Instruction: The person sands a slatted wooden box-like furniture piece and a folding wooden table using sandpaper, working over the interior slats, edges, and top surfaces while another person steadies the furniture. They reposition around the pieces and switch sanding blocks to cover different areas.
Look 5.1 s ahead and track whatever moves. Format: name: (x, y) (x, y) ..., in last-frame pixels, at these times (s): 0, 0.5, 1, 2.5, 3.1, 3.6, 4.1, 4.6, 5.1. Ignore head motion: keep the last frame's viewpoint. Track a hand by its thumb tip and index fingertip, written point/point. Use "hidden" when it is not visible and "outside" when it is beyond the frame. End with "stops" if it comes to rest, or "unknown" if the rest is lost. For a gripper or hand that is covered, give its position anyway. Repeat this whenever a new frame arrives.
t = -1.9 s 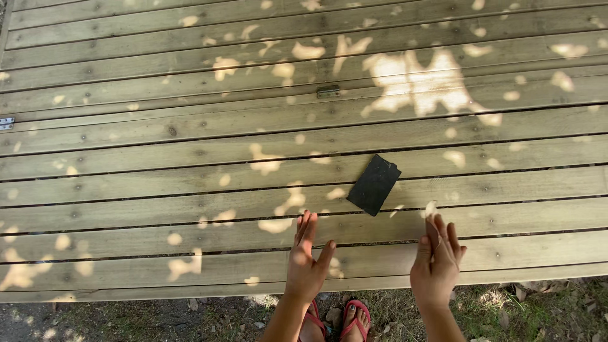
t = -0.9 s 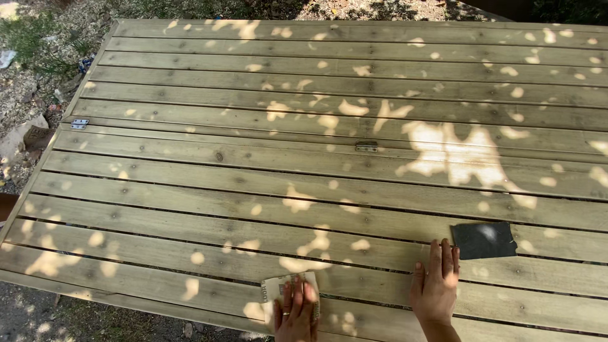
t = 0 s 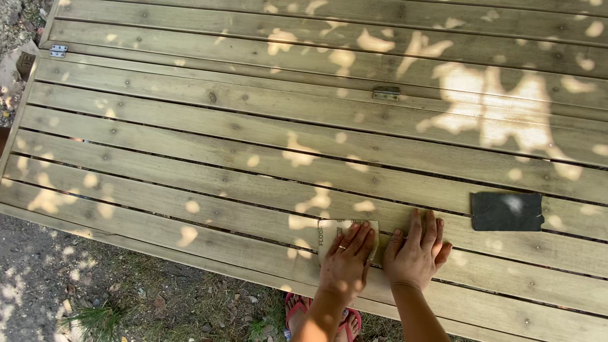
red sandpaper sheet with beige backing: (348, 242) (356, 243) (318, 232) (238, 197) (328, 234) (120, 181) (256, 252) (108, 205) (186, 215)
left hand: (360, 249)/(361, 225) (372, 249)/(375, 226) (338, 233)/(336, 210) (263, 201)/(256, 180) (345, 246)/(350, 218) (147, 180)/(132, 158) (267, 266)/(265, 233) (141, 207)/(124, 189) (204, 235)/(198, 203)
right hand: (400, 231)/(417, 209) (400, 229)/(417, 210) (400, 232)/(417, 210) (400, 234)/(417, 211) (405, 233)/(420, 211) (419, 234)/(432, 213) (325, 242)/(343, 228) (317, 242)/(337, 228) (323, 245)/(341, 230)

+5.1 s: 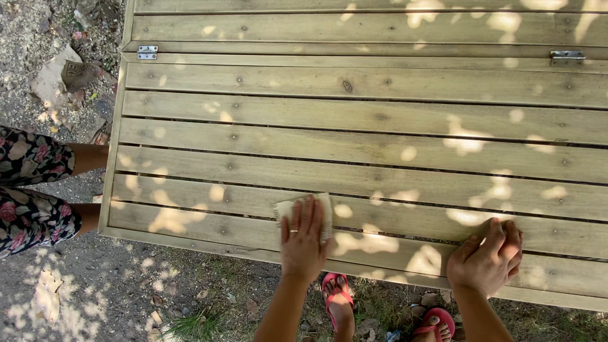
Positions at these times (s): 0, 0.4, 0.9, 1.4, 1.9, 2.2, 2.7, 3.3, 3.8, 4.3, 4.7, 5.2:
red sandpaper sheet with beige backing: (304, 219) (279, 202) (270, 163) (429, 174) (233, 156) (446, 147) (309, 104) outside (581, 253) outside (582, 238) outside
left hand: (327, 237)/(314, 204) (308, 210)/(284, 188) (298, 174)/(282, 149) (449, 186)/(442, 148) (268, 151)/(245, 133) (473, 161)/(467, 123) (344, 111)/(328, 85) outside (595, 287)/outside outside (585, 273)/outside outside
right hand: (476, 236)/(495, 219) (474, 237)/(493, 221) (473, 239)/(493, 221) (470, 242)/(491, 223) (465, 241)/(486, 224) (463, 240)/(486, 225) (454, 238)/(476, 223) outside outside outside outside outside

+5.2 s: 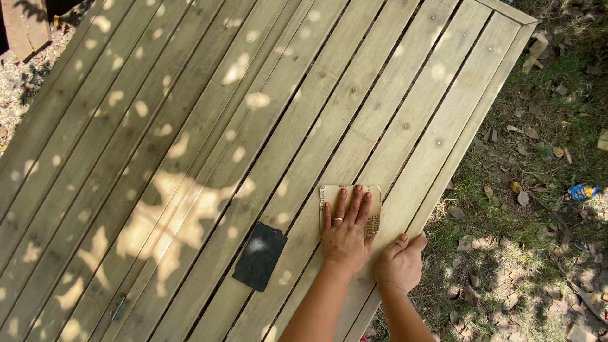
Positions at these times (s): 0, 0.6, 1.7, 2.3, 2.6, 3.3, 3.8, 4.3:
red sandpaper sheet with beige backing: (350, 211) (403, 124) (436, 116) (278, 242) (189, 266) outside hidden hidden
left hand: (374, 234)/(368, 191) (425, 146)/(424, 107) (457, 137)/(457, 102) (287, 243)/(286, 246) (198, 273)/(203, 243) unknown
right hand: (405, 234)/(420, 231) (407, 219)/(429, 209) (506, 153)/(514, 145) (383, 202)/(382, 165) (345, 234)/(326, 160) unknown

